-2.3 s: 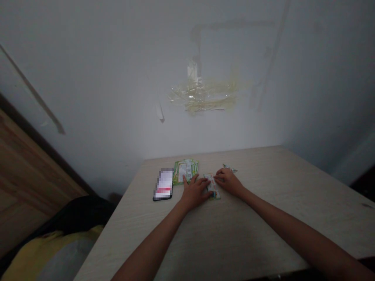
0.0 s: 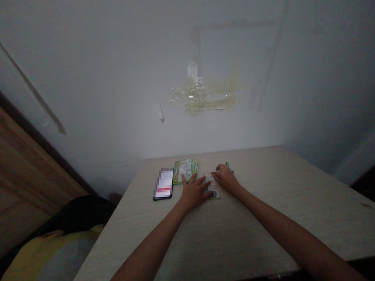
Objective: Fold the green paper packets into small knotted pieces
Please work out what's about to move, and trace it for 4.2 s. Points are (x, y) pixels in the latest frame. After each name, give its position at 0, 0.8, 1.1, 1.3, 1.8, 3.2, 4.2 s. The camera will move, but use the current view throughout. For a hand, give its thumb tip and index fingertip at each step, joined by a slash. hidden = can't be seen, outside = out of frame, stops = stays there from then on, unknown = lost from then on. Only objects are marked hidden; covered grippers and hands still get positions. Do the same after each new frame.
right hand: (213, 175)/(211, 174) (216, 182)/(215, 185) (219, 188)/(217, 192) (220, 191)/(219, 196) (225, 199)/(222, 205) (220, 190)/(219, 190) (214, 176)/(214, 177)

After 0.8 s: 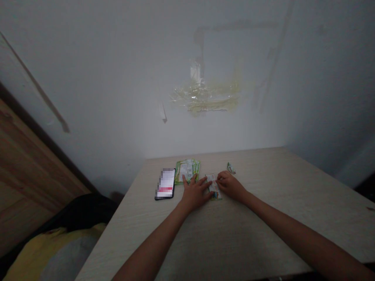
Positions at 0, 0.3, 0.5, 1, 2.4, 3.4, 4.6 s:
right hand: (218, 183)/(216, 186) (220, 188)/(219, 193) (222, 191)/(220, 196) (226, 200)/(223, 206) (222, 191)/(220, 190) (215, 176)/(215, 177) (215, 177)/(214, 179)

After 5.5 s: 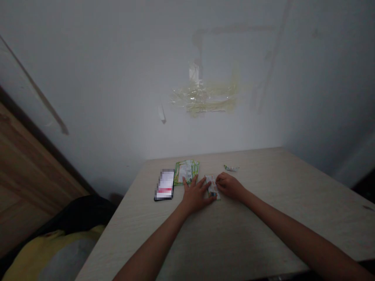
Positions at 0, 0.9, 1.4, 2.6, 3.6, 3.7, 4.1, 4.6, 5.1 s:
right hand: (218, 184)/(216, 188) (224, 198)/(221, 202) (226, 204)/(222, 208) (220, 189)/(220, 190) (214, 176)/(214, 177) (214, 176)/(213, 176) (215, 177)/(213, 177) (215, 179)/(213, 180) (217, 184)/(216, 187)

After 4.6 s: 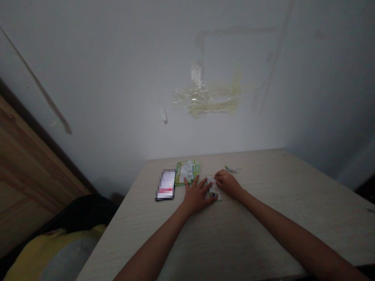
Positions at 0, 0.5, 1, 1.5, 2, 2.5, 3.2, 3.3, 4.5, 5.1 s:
right hand: (216, 180)/(214, 181) (218, 185)/(217, 188) (220, 190)/(218, 193) (225, 199)/(220, 203) (226, 203)/(223, 208) (220, 200)/(214, 192) (221, 194)/(215, 191) (221, 195)/(215, 191) (217, 196)/(213, 192) (217, 188)/(212, 180)

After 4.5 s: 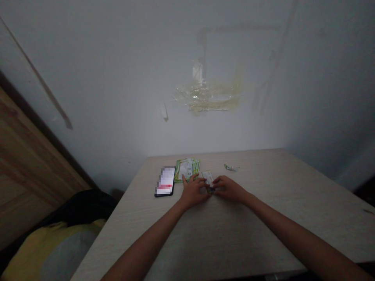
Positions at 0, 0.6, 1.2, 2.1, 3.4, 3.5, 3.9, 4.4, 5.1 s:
left hand: (211, 196)/(210, 188) (210, 188)/(207, 180) (211, 195)/(206, 176) (212, 196)/(210, 183) (210, 190)/(209, 185) (209, 188)/(208, 185) (210, 189)/(207, 186) (205, 188)/(203, 190) (205, 187)/(201, 181)
right hand: (215, 193)/(212, 189) (216, 185)/(211, 178) (220, 187)/(213, 171) (221, 189)/(216, 181) (219, 186)/(215, 185) (220, 189)/(215, 183) (223, 185)/(218, 183) (220, 184)/(217, 174) (217, 186)/(219, 170)

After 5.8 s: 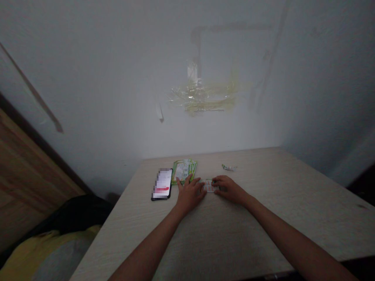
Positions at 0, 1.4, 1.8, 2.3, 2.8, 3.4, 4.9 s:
right hand: (216, 192)/(211, 186) (211, 186)/(213, 186) (211, 185)/(213, 183) (214, 187)/(215, 186) (215, 188)/(212, 188) stops

